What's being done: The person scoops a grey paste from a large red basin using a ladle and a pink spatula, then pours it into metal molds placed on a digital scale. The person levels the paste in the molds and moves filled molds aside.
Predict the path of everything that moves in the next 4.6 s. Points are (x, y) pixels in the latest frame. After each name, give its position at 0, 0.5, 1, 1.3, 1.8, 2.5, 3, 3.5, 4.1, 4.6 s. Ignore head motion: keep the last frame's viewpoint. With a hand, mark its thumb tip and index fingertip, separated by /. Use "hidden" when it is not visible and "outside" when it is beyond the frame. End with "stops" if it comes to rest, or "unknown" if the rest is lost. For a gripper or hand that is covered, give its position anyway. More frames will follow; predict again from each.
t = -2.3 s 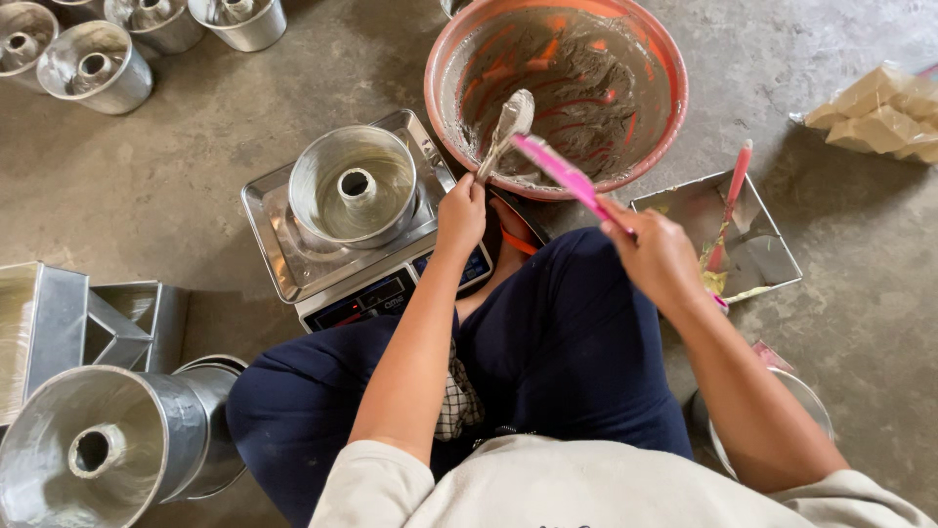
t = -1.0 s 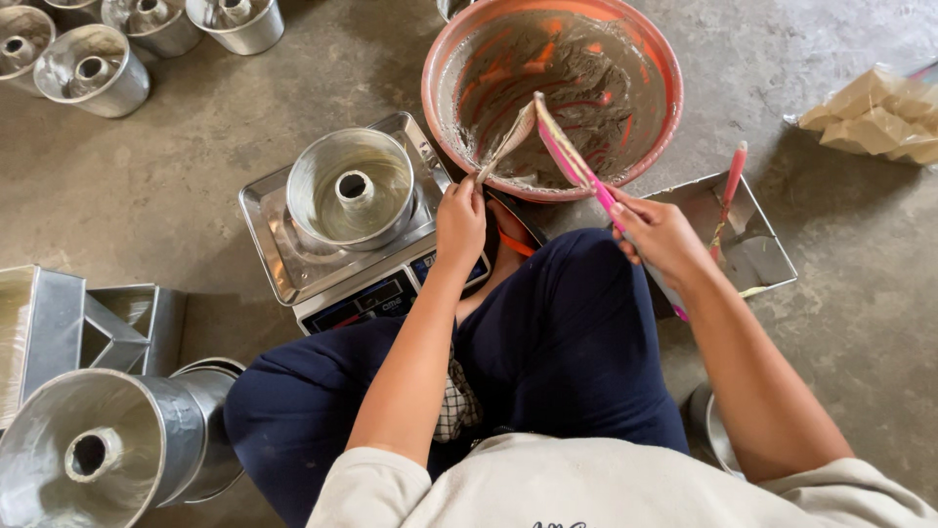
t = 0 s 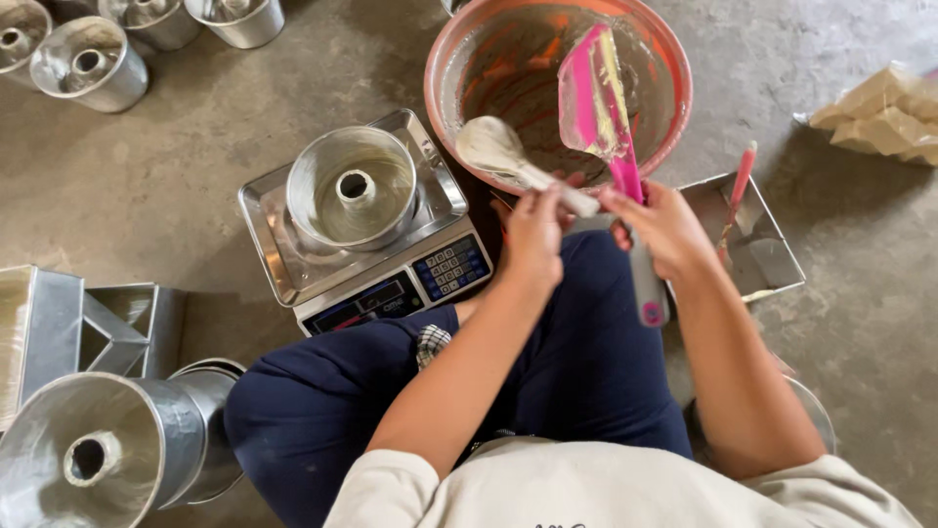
large red plastic basin: (557, 88) (557, 88) (557, 88) (557, 88) (546, 78) (538, 73) (540, 72) (539, 75) (543, 82) (546, 84)
white plastic ladle: (516, 164) (717, 221) (671, 261) stops
pink spatula with grey handle: (624, 169) (784, 254) (727, 238) (707, 102) outside outside outside (652, 5) (685, 28) (689, 60)
left hand: (554, 186)/(560, 175) (530, 205)/(522, 187) (497, 226)/(490, 216) (504, 216)/(500, 205) (507, 197)/(510, 193) (508, 189)/(514, 191) stops
right hand: (607, 196)/(603, 200) (739, 262)/(766, 262) (724, 246)/(729, 246) (737, 117)/(724, 105) (573, 10)/outside outside (616, 6)/outside (654, 27)/(662, 7) (685, 46)/(686, 23) (673, 68)/(680, 43)

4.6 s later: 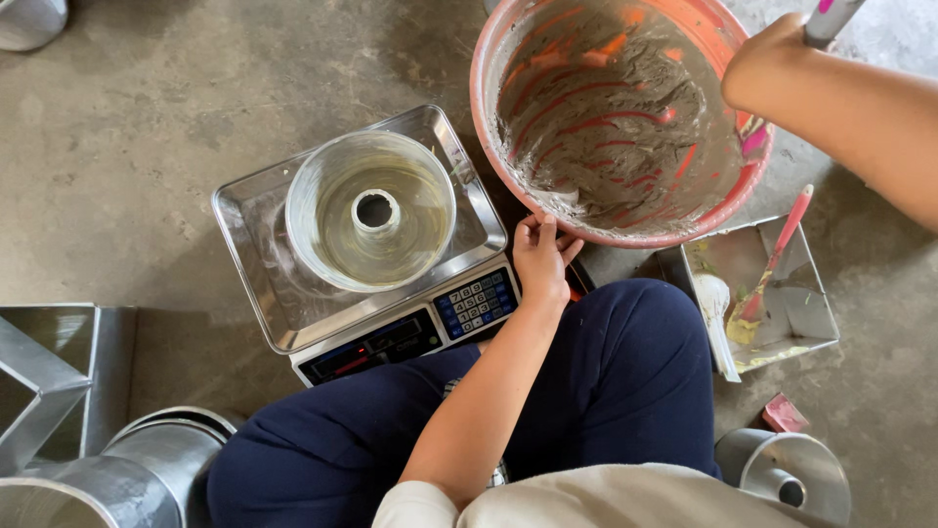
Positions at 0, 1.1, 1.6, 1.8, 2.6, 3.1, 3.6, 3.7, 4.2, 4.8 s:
pink spatula with grey handle: (777, 95) (727, 152) (694, 177) (685, 189) (614, 167) (626, 101) (651, 87) (637, 68) outside (547, 37)
left hand: (549, 217)/(550, 218) (546, 216)/(547, 219) (553, 226)/(549, 218) (556, 232)/(552, 218) (565, 233)/(562, 217) (565, 235)/(562, 220) (531, 207)/(502, 190) (530, 203)/(498, 181) stops
right hand: (757, 102)/(768, 72) (711, 176)/(735, 150) (681, 194)/(705, 178) (672, 205)/(690, 198) (594, 174)/(596, 162) (629, 104)/(620, 105) (677, 108)/(643, 91) (671, 103)/(616, 86) (595, 16)/(560, 17) (579, 33)/(546, 41)

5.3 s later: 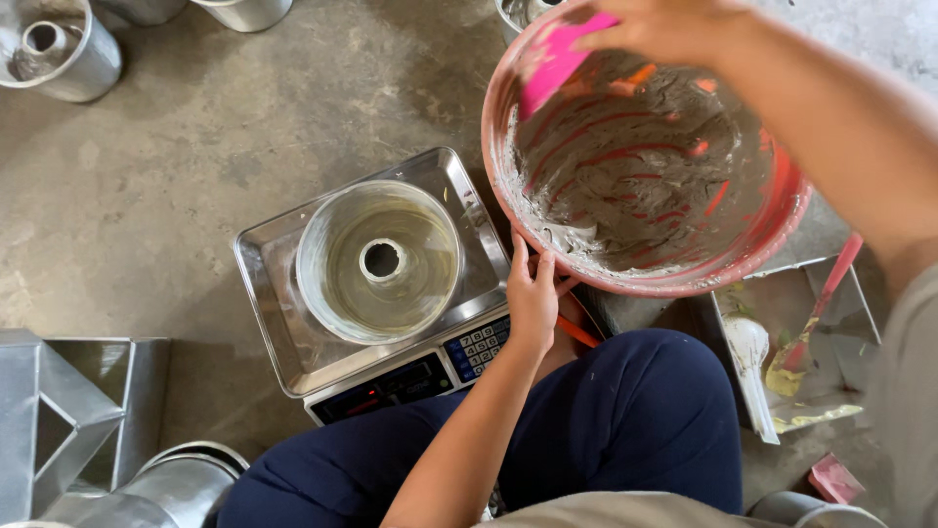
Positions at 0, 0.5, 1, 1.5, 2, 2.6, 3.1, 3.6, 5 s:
large red plastic basin: (646, 144) (648, 144) (644, 142) (642, 144) (639, 140) (642, 150) (637, 156) (639, 158) (663, 159)
pink spatula with grey handle: (601, 25) (669, 9) (727, 52) (606, 25) (613, 18) (807, 138) (729, 229) (622, 252) (573, 150)
left hand: (549, 253)/(521, 230) (551, 254)/(518, 226) (549, 251)/(516, 225) (550, 255)/(518, 230) (546, 253)/(534, 240) (547, 250)/(547, 247) (550, 252)/(549, 246) (551, 257)/(553, 247) (530, 216)/(517, 198)
right hand: (593, 41)/(577, 30) (650, 20)/(667, 8) (707, 67)/(710, 36) (604, 34)/(603, 30) (625, 28)/(623, 25) (805, 137)/(812, 135) (731, 236)/(709, 238) (604, 247)/(601, 257) (593, 158)/(589, 158)

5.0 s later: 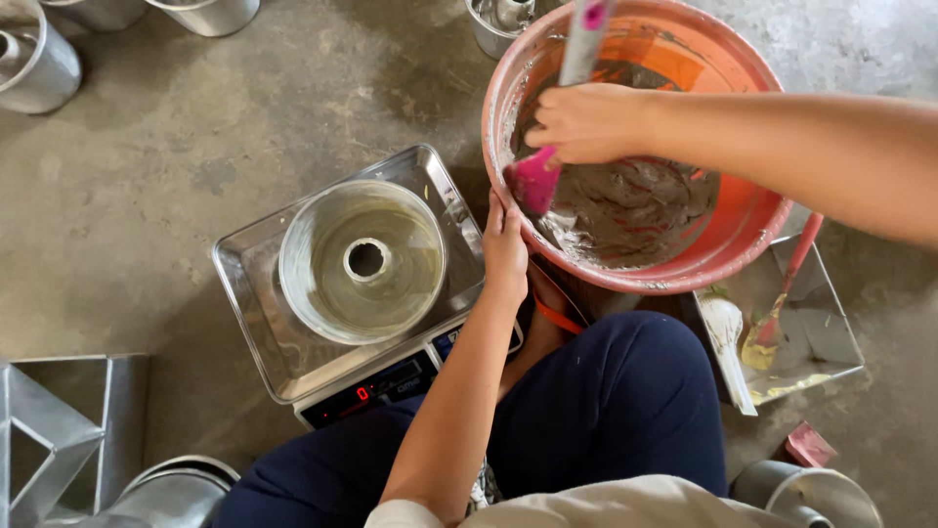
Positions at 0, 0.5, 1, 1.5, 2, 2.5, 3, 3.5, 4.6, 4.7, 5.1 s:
large red plastic basin: (640, 147) (639, 146) (639, 141) (640, 142) (647, 129) (666, 318) outside outside outside outside outside
pink spatula with grey handle: (554, 139) (571, 82) (631, 41) (597, 45) outside (648, 182) (605, 160) (563, 138) (481, 397) (424, 467) (425, 488)
left hand: (514, 207)/(500, 190) (513, 209)/(498, 190) (512, 205)/(511, 197) (490, 151)/(499, 153) (486, 128)/(496, 126) (354, 388)/(372, 324) outside outside outside outside outside
right hand: (575, 147)/(570, 147) (596, 77)/(589, 77) (635, 47)/(638, 46) (614, 50)/(608, 54) (675, 41)/(670, 23) (704, 203)/(681, 157) unknown

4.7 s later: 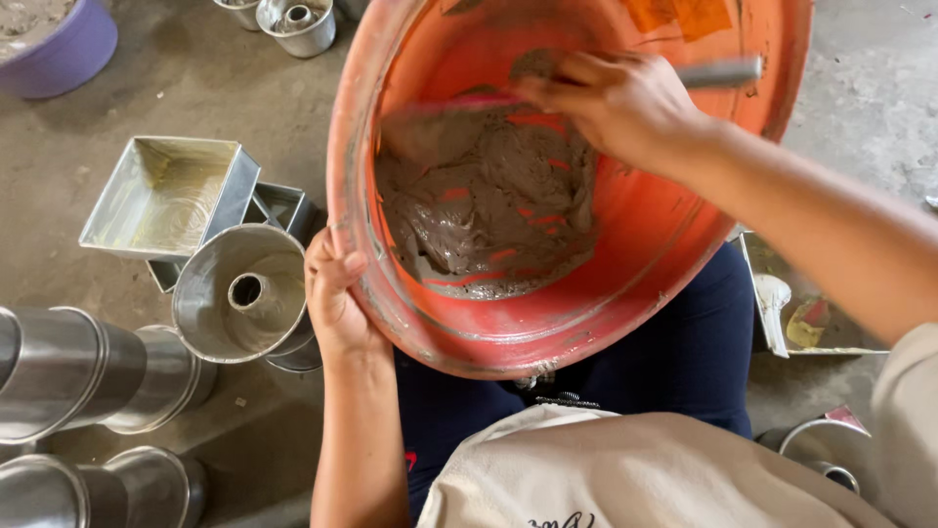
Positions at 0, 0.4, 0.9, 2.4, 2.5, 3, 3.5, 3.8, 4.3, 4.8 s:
large red plastic basin: (554, 161) (533, 158) (508, 150) (477, 151) (478, 151) (471, 153) (466, 153) (477, 148) (486, 143) (515, 150)
pink spatula with grey handle: (542, 97) (524, 177) (617, 227) (603, 88) (573, 17) (587, 62) (604, 85) (606, 129) (612, 140) (494, 84)
left hand: (354, 258)/(354, 256) (373, 242)/(373, 243) (364, 281)/(359, 292) (356, 286)/(354, 296) (357, 293)/(352, 308) (346, 297)/(342, 312) (334, 298)/(331, 310) (336, 295)/(331, 306) (330, 281)/(330, 288) (327, 241)/(337, 237)
right hand: (563, 108)/(522, 88) (538, 204)/(505, 207) (610, 206)/(592, 196) (580, 115)/(556, 110) (599, 39)/(573, 32) (606, 89)/(564, 87) (619, 93)/(578, 93) (603, 141)/(566, 138) (605, 149)/(579, 140) (512, 107)/(464, 129)

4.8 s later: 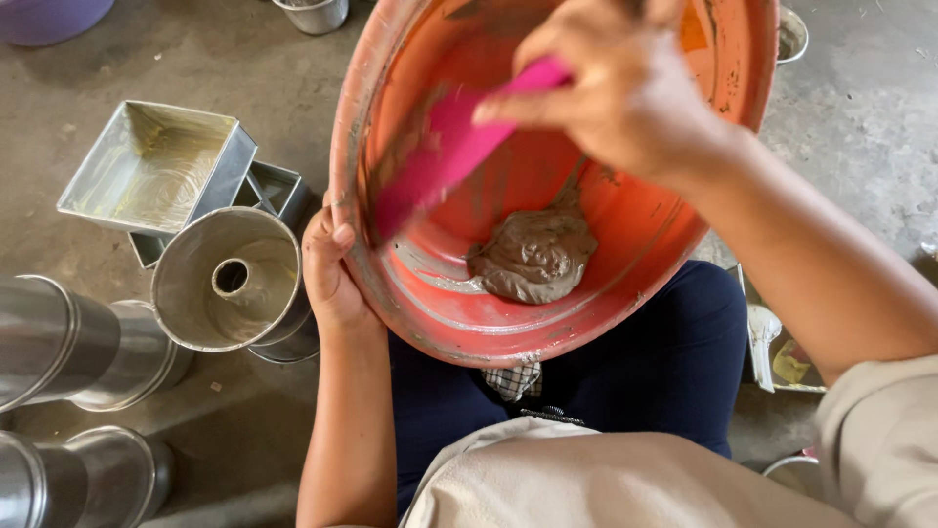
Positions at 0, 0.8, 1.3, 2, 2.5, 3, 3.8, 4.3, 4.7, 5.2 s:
large red plastic basin: (545, 155) (521, 122) outside outside outside outside outside outside outside outside
pink spatula with grey handle: (535, 85) (528, 153) outside outside outside outside (597, 6) (560, 35) (589, 43) hidden
left hand: (340, 228)/(350, 225) (374, 215)/(352, 224) (346, 3)/outside (391, 34)/(379, 74) (368, 25)/(361, 65) (359, 25)/(354, 65) (381, 23)/(370, 72) (390, 23)/(372, 69) (382, 23)/(371, 69) (384, 31)/(373, 72)
right hand: (550, 111)/(498, 128) (531, 166)/(504, 168) outside outside (537, 2)/outside outside (554, 6)/(546, 1) (518, 47)/(503, 35) (568, 39)/(565, 33) outside

